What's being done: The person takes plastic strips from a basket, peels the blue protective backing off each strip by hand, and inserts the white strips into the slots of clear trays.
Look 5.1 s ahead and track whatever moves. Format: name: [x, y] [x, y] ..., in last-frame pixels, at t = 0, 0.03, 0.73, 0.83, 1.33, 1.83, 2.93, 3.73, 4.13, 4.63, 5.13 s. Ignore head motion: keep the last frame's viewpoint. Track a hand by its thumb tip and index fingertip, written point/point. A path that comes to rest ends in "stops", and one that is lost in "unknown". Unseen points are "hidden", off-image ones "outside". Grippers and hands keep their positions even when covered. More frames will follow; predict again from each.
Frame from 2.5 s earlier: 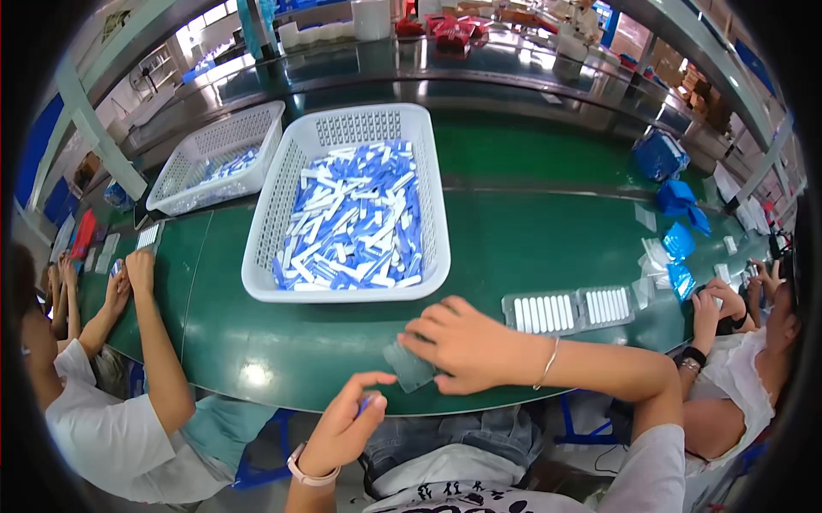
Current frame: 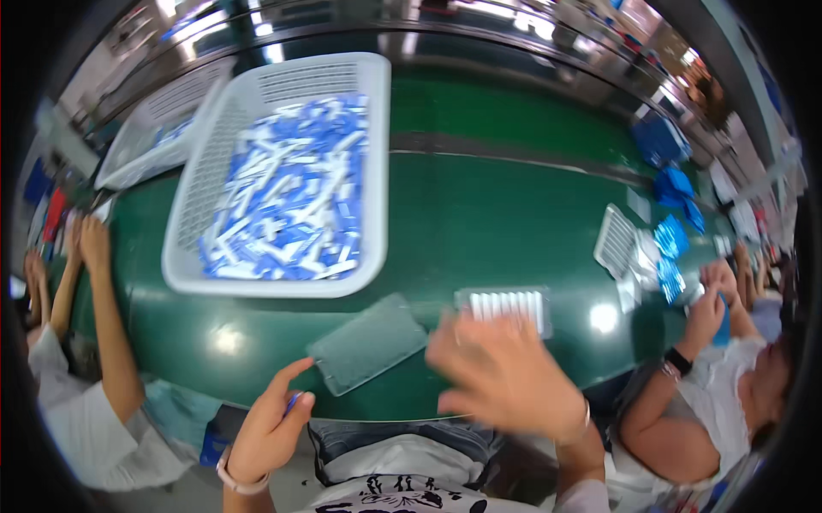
clear slotted tray: [367, 344] [367, 344] [451, 375] [450, 366] [448, 352] stops
clear tray filled with white strips: [503, 312] [504, 316] [561, 326] stops
bunch of blue and white strips: [292, 403] [292, 402] [357, 394] [360, 390] [422, 394] [421, 379] [343, 365] [243, 349] [303, 352] [361, 358] [383, 365]
blue and white strip: hidden hidden hidden hidden hidden [507, 403] hidden [317, 363] [414, 398] [488, 385] [499, 348]
left hand: [309, 396]/[312, 362] [307, 399]/[307, 365] [374, 400]/[382, 367] [373, 397]/[392, 366] [446, 395]/[450, 384] [433, 380]/[450, 371] [357, 372]/[342, 362] [244, 346]/[247, 313] [308, 347]/[314, 328] [371, 355]/[377, 343] [395, 366]/[402, 355]
right hand: [468, 426]/[454, 377] [468, 371]/[465, 298] [457, 425]/[469, 345] [460, 414]/[461, 339] [460, 405]/[459, 382] [524, 420]/[526, 422] [478, 357]/[477, 347] [351, 369]/[337, 359] [418, 409]/[412, 406] [474, 387]/[483, 382] [517, 353]/[509, 338]

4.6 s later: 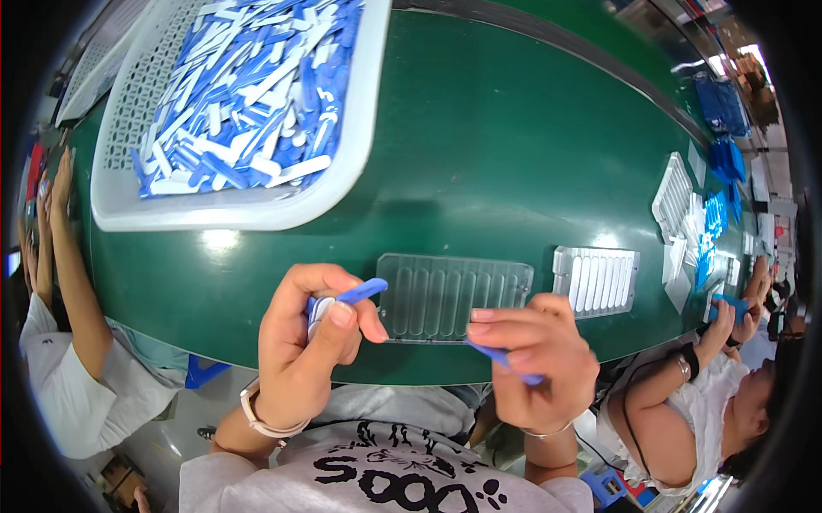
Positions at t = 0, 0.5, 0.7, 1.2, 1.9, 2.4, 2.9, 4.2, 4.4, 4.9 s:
bunch of blue and white strips: [326, 308] [358, 320] [358, 322] [398, 349] [414, 346] [439, 374] [378, 340] [367, 304] [365, 305] [354, 330]
blue and white strip: [503, 360] [522, 299] [520, 297] [507, 300] stops
blue and white strip: hidden hidden hidden [452, 342] [493, 297] stops
blue and white strip: hidden hidden hidden hidden hidden [454, 366] [493, 361] [483, 295] stops
blue and white strip: hidden hidden hidden hidden hidden hidden [412, 327] [464, 299] [471, 295] [463, 312]
left hand: [340, 306]/[352, 284] [375, 323]/[387, 302] [375, 326]/[383, 307] [428, 346]/[418, 336] [430, 355]/[458, 345] [455, 387]/[486, 369] [400, 346]/[426, 317] [375, 323]/[399, 260] [371, 316]/[394, 267] [368, 326]/[386, 304]
right hand: [483, 355]/[499, 360] [543, 309]/[538, 289] [530, 298]/[538, 257] [498, 320]/[500, 280] [509, 286]/[516, 270] [477, 363]/[481, 342] [520, 389]/[509, 395] [539, 294]/[536, 285] [493, 297]/[478, 289] [485, 318]/[481, 263]

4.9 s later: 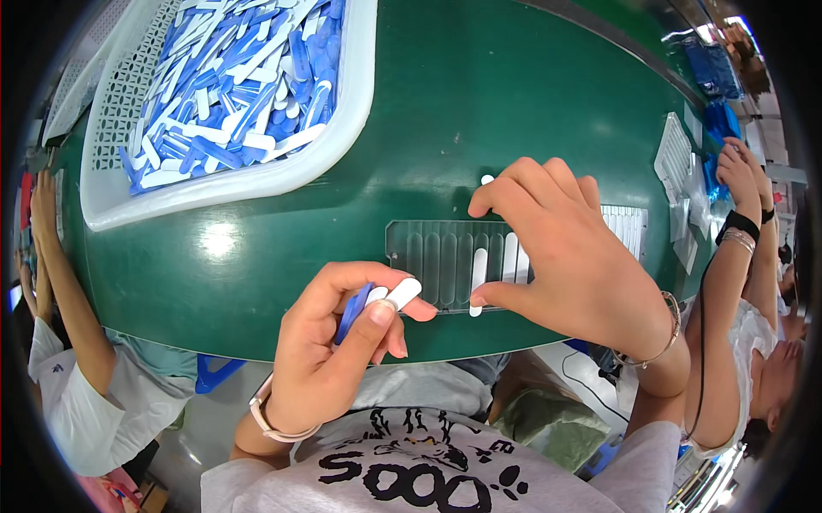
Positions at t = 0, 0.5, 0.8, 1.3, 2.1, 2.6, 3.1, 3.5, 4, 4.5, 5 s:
bunch of blue and white strips: [366, 308] hidden hidden hidden [409, 335] [386, 314] [369, 304] [360, 315] [361, 331] [363, 334] [383, 329]
blue and white strip: [488, 182] [506, 201] [508, 241] [501, 258] [494, 266] stops
blue and white strip: [478, 281] [478, 272] [475, 260] [477, 261] stops
blue and white strip: hidden hidden hidden hidden [444, 331] [478, 368] [479, 305] [477, 253] [462, 267] stops
blue and white strip: hidden hidden hidden hidden hidden hidden hidden hidden [390, 307] [448, 271] [446, 265]
left hand: [381, 302]/[398, 277] [418, 341]/[483, 285] [424, 341]/[476, 274] [413, 353]/[471, 283] [426, 338]/[449, 314] [404, 318]/[429, 287] [373, 314]/[402, 285] [367, 322]/[383, 310] [392, 329]/[398, 322] [372, 353]/[408, 296] [400, 343]/[432, 310]
right hand: [502, 286]/[494, 227] [500, 201]/[501, 165] [508, 231]/[512, 213] [516, 255]/[521, 231] [502, 340]/[524, 273] [506, 391]/[508, 399] [512, 320]/[517, 324] [485, 260]/[487, 247] [466, 272]/[448, 218] [460, 266]/[467, 243] [437, 340]/[429, 323]

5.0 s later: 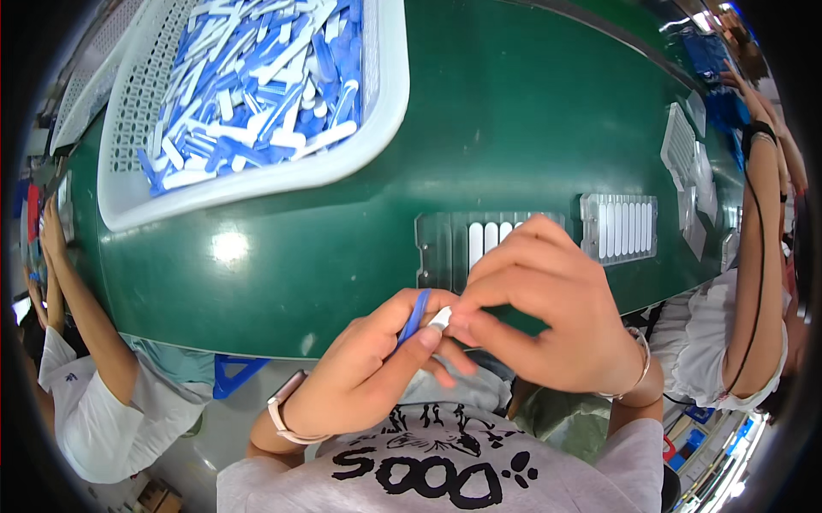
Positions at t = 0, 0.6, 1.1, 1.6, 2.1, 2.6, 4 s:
blue and white strip: [441, 319] [489, 363] hidden hidden hidden [464, 255] [464, 255]
blue and white strip: hidden [415, 316] [425, 315] [375, 333] [476, 348] [448, 368] [451, 257]
left hand: [433, 331]/[463, 298] [427, 331]/[458, 301] [433, 326]/[449, 316] [376, 331]/[389, 340] [461, 344]/[463, 362] [450, 356]/[455, 394] [392, 309]/[431, 257]
right hand: [470, 326]/[464, 309] [510, 368]/[507, 383] [512, 268]/[516, 256] [443, 249]/[449, 227] [476, 312]/[460, 279] [477, 334]/[449, 316] [467, 311]/[481, 309]

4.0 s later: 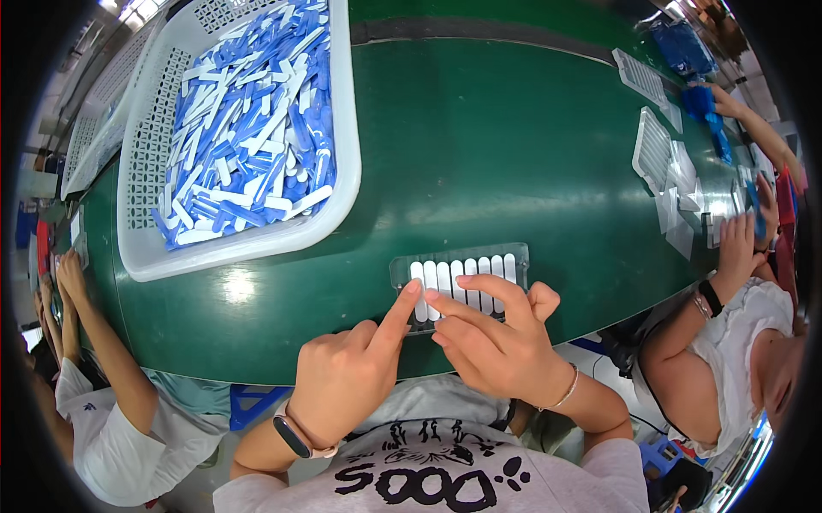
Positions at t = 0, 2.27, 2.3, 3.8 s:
clear slotted tray: [460, 287] [460, 287] [460, 287] [634, 206]
clear slotted tray: hidden [575, 39] [563, 41] [461, 179]
clear slotted tray: hidden [573, 46] [562, 48] [475, 256]
blue and white strip: [419, 291] [581, 213] [581, 213] hidden
left hand: [382, 338]/[410, 291] [524, 281]/[506, 222] [528, 276]/[511, 220] [431, 311]/[456, 277]
right hand: [445, 335]/[456, 332] [647, 103]/[641, 57] [594, 95]/[588, 27] [629, 241]/[636, 170]

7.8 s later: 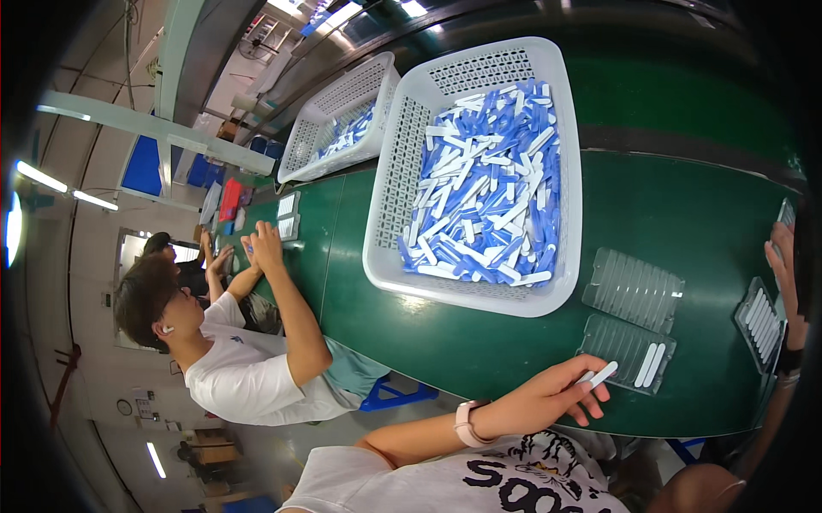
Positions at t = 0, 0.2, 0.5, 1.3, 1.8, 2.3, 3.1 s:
bunch of blue and white strips: [596, 377] [594, 379] [598, 378] hidden hidden [566, 383] [552, 377]
blue and white strip: hidden hidden hidden [609, 391] [613, 386] [634, 371] [638, 347]
left hand: [587, 386]/[606, 374] [589, 387]/[608, 375] [593, 387]/[611, 376] [600, 387]/[603, 407] [587, 390]/[585, 386] [571, 395]/[584, 390] [574, 389]/[598, 371]
right hand: [783, 260]/[774, 242] [775, 323]/[766, 292] [753, 376]/[751, 338] [626, 381]/[623, 366] [629, 391]/[624, 370] [648, 374]/[655, 365] [609, 422]/[599, 421]

